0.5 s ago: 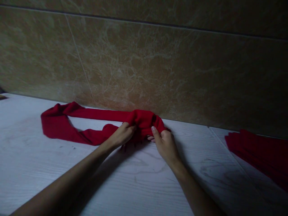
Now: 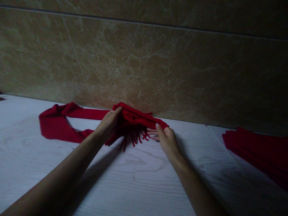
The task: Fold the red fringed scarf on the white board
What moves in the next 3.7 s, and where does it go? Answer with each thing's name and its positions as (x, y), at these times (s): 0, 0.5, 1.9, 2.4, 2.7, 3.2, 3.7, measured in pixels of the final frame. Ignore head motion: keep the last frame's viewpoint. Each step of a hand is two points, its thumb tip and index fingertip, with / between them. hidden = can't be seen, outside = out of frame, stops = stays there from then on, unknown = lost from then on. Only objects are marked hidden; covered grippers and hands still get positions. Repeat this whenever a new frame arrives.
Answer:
red fringed scarf: (130, 121) (135, 128) (137, 122) (137, 126) (136, 127) (145, 129) (137, 130)
left hand: (126, 109)/(128, 113) (127, 110)/(126, 113) (150, 130)/(147, 128) (136, 124)/(137, 124) unknown
right hand: (155, 121)/(151, 126) (165, 119)/(161, 119) (150, 127)/(135, 129) (153, 123)/(149, 129) (171, 116)/(163, 115) (180, 116)/(171, 110) (169, 120)/(162, 121)

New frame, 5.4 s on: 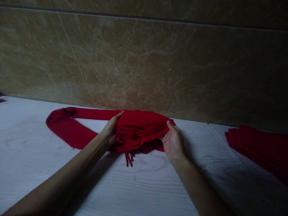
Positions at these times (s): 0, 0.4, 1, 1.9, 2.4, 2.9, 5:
red fringed scarf: (135, 131) (145, 132) (135, 133) (137, 132) (144, 126) (137, 130) (129, 130)
left hand: (128, 112)/(136, 111) (150, 141)/(151, 136) (134, 117)/(135, 119) (143, 118)/(142, 119) (156, 146)/(147, 142) (131, 114)/(134, 116) unknown
right hand: (165, 120)/(164, 122) (171, 117)/(167, 117) (171, 115)/(169, 118) unknown

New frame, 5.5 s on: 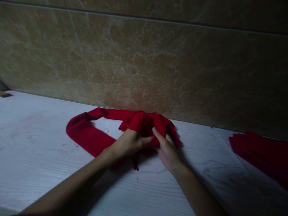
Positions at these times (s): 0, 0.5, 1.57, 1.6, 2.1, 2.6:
red fringed scarf: (143, 126) (141, 139) (141, 132) (140, 131) (147, 137) (138, 130)
left hand: (156, 137)/(157, 130) (148, 138)/(143, 136) (138, 113)/(137, 117) (136, 111)/(135, 114) (141, 136)/(141, 131) (129, 114)/(127, 109)
right hand: (153, 128)/(152, 125) (166, 121)/(162, 123) (156, 135)/(157, 128) (156, 135)/(157, 128) (168, 127)/(161, 123) (182, 117)/(168, 121)

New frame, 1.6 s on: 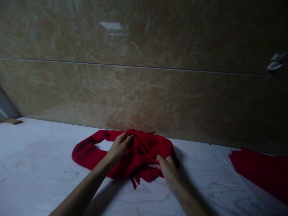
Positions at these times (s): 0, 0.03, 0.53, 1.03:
red fringed scarf: (140, 155) (139, 155) (145, 160) (136, 154)
left hand: (137, 137)/(136, 141) (135, 135)/(134, 138) (140, 160)/(140, 155) (128, 138)/(127, 133)
right hand: (154, 157)/(155, 150) (154, 157)/(155, 150) (164, 150)/(158, 146) (174, 140)/(164, 143)

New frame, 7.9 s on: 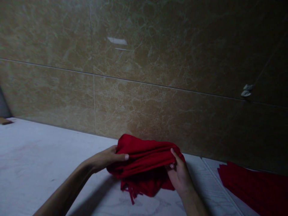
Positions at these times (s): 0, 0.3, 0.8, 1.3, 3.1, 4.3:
red fringed scarf: (146, 162) (140, 162) (142, 163) (143, 167) (142, 170) (140, 164)
left hand: (131, 157)/(131, 155) (128, 140)/(132, 142) (130, 146)/(131, 143) (126, 137)/(131, 141) (125, 139)/(122, 146) (127, 142)/(130, 141)
right hand: (170, 149)/(171, 155) (163, 153)/(153, 163) (150, 157)/(150, 157) (160, 154)/(159, 155) (162, 174)/(157, 165) (145, 164)/(146, 155)

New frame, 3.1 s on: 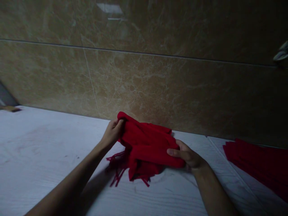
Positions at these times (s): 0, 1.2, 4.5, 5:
red fringed scarf: (146, 147) (144, 142) (98, 156) (104, 150)
left hand: (127, 119)/(124, 127) (129, 122)/(132, 121) (67, 137)/(74, 140) unknown
right hand: (166, 150)/(161, 142) (149, 142)/(150, 135) (179, 165)/(178, 163) (208, 158)/(200, 143)

